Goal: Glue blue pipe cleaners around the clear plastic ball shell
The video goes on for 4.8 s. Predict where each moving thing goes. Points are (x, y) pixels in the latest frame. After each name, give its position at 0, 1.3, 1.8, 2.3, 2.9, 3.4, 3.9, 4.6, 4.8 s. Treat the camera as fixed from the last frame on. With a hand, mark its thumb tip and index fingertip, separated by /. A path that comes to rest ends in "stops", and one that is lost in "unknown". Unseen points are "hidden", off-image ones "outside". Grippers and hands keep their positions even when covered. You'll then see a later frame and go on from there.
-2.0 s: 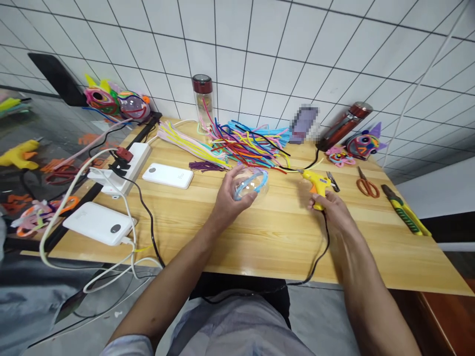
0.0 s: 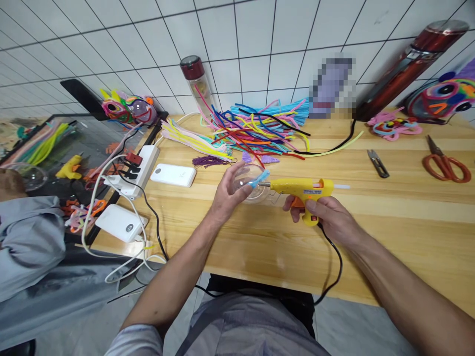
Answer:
right hand: (306, 200)/(288, 202) (304, 201)/(289, 207) (303, 202)/(290, 208) (304, 202)/(291, 208) (303, 200)/(293, 207) (303, 200)/(292, 206) (303, 202)/(293, 207) (306, 199)/(295, 206) (309, 197)/(298, 204)

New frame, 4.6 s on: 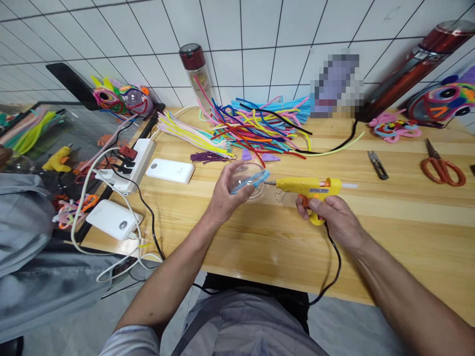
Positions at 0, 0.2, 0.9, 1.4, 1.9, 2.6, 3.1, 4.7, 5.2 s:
clear plastic ball shell with blue trim: (249, 182) (248, 181) (248, 182) (247, 181) (245, 177) (251, 184) (258, 190) hidden hidden
yellow hot glue gun: (312, 189) (314, 186) (314, 188) (316, 184) (339, 186) (337, 199) stops
light blue pipe cleaner: hidden hidden hidden hidden hidden hidden hidden (295, 106) (306, 109)
left hand: (256, 185)/(244, 162) (253, 184)/(243, 162) (257, 185)/(245, 162) (254, 184)/(243, 161) (253, 186)/(239, 157) (257, 187)/(246, 164) (263, 196)/(253, 172) unknown
right hand: (309, 199)/(296, 207) (312, 197)/(299, 204) (309, 199)/(298, 206) (311, 194)/(303, 201) (332, 192)/(329, 194) (341, 141)/(335, 144) (308, 114)/(306, 114) (309, 102)/(307, 107) (340, 106)/(337, 108)

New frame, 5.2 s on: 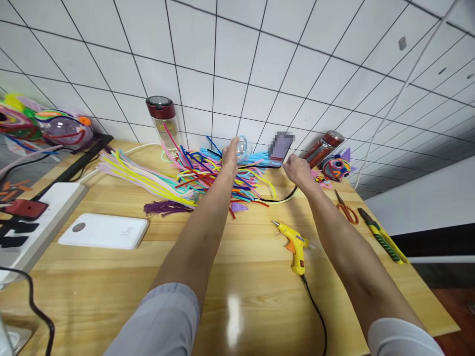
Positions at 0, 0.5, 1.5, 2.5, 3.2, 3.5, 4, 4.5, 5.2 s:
clear plastic ball shell with blue trim: hidden (247, 138) (236, 267) (238, 269) stops
light blue pipe cleaner: (263, 162) (335, 213) (384, 297) (342, 264) (331, 260) (322, 254) (311, 245) (310, 244) (302, 240)
right hand: (287, 165)/(285, 165) (386, 238)/(385, 244) (279, 278)/(283, 278) (265, 269)/(267, 269) (258, 270)/(264, 266) (255, 273)/(262, 263) (249, 278)/(256, 239) (249, 281)/(255, 241) (251, 273)/(252, 242)

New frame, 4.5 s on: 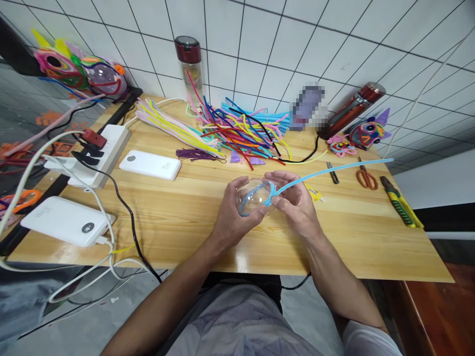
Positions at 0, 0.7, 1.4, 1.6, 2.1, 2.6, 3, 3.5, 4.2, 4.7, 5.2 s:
light blue pipe cleaner: (327, 170) (319, 169) (310, 169) (300, 171) (305, 178) (303, 178) (298, 174) (296, 176) (287, 183) (286, 175) (275, 167)
left hand: (266, 207)/(248, 180) (264, 205)/(247, 181) (264, 207)/(248, 182) (264, 207)/(248, 181) (266, 206)/(249, 181) (267, 205)/(250, 183) (265, 207)/(250, 183) (262, 207)/(250, 181) (259, 204)/(251, 184) (259, 202)/(252, 183) (251, 196)/(240, 181)
right hand: (267, 197)/(273, 175) (270, 194)/(271, 177) (270, 192)/(268, 179) (270, 191)/(266, 178) (268, 193)/(263, 178) (267, 195)/(263, 179) (263, 196)/(262, 178) (263, 195)/(262, 179) (262, 194)/(261, 181) (261, 195)/(261, 178) (260, 201)/(268, 193)

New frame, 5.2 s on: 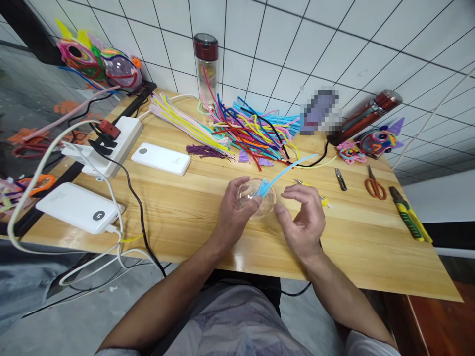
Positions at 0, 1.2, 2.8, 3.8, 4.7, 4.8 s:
left hand: (260, 197)/(249, 181) (256, 202)/(248, 186) (249, 195)/(250, 184) (261, 208)/(261, 181) (260, 199)/(256, 178) (253, 191)/(252, 175)
right hand: (270, 202)/(278, 195) (261, 205)/(263, 199) (260, 205)/(264, 197) (267, 202)/(271, 193) (272, 198)/(270, 191) (266, 199)/(268, 189)

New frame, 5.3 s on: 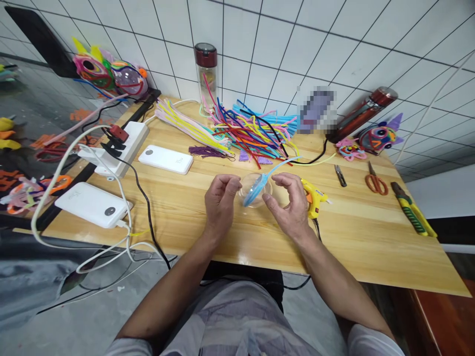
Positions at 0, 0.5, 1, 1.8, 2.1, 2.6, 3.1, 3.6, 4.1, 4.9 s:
clear plastic ball shell with blue trim: (255, 191) (276, 204) (290, 214) (286, 212) (286, 212) (286, 212) (281, 204) (273, 194) (286, 200) (277, 191)
light blue pipe cleaner: (277, 167) (299, 171) (303, 178) (306, 180) (306, 180) (306, 180) (303, 178) (300, 175) (343, 173) (310, 156)
left hand: (238, 174)/(237, 183) (262, 190)/(253, 215) (272, 215)/(259, 232) (293, 225)/(277, 238) (291, 221)/(274, 241) (300, 240)/(280, 255) (285, 208)/(274, 200) (275, 199)/(263, 175) (283, 203)/(270, 176) (270, 190)/(268, 168)
right hand: (265, 192)/(270, 179) (266, 203)/(263, 199) (274, 212)/(269, 219) (291, 220)/(289, 229) (289, 221)/(287, 226) (297, 234)/(297, 246) (379, 305)/(384, 316) (332, 242)/(330, 237) (290, 212)/(292, 184) (282, 197)/(287, 176)

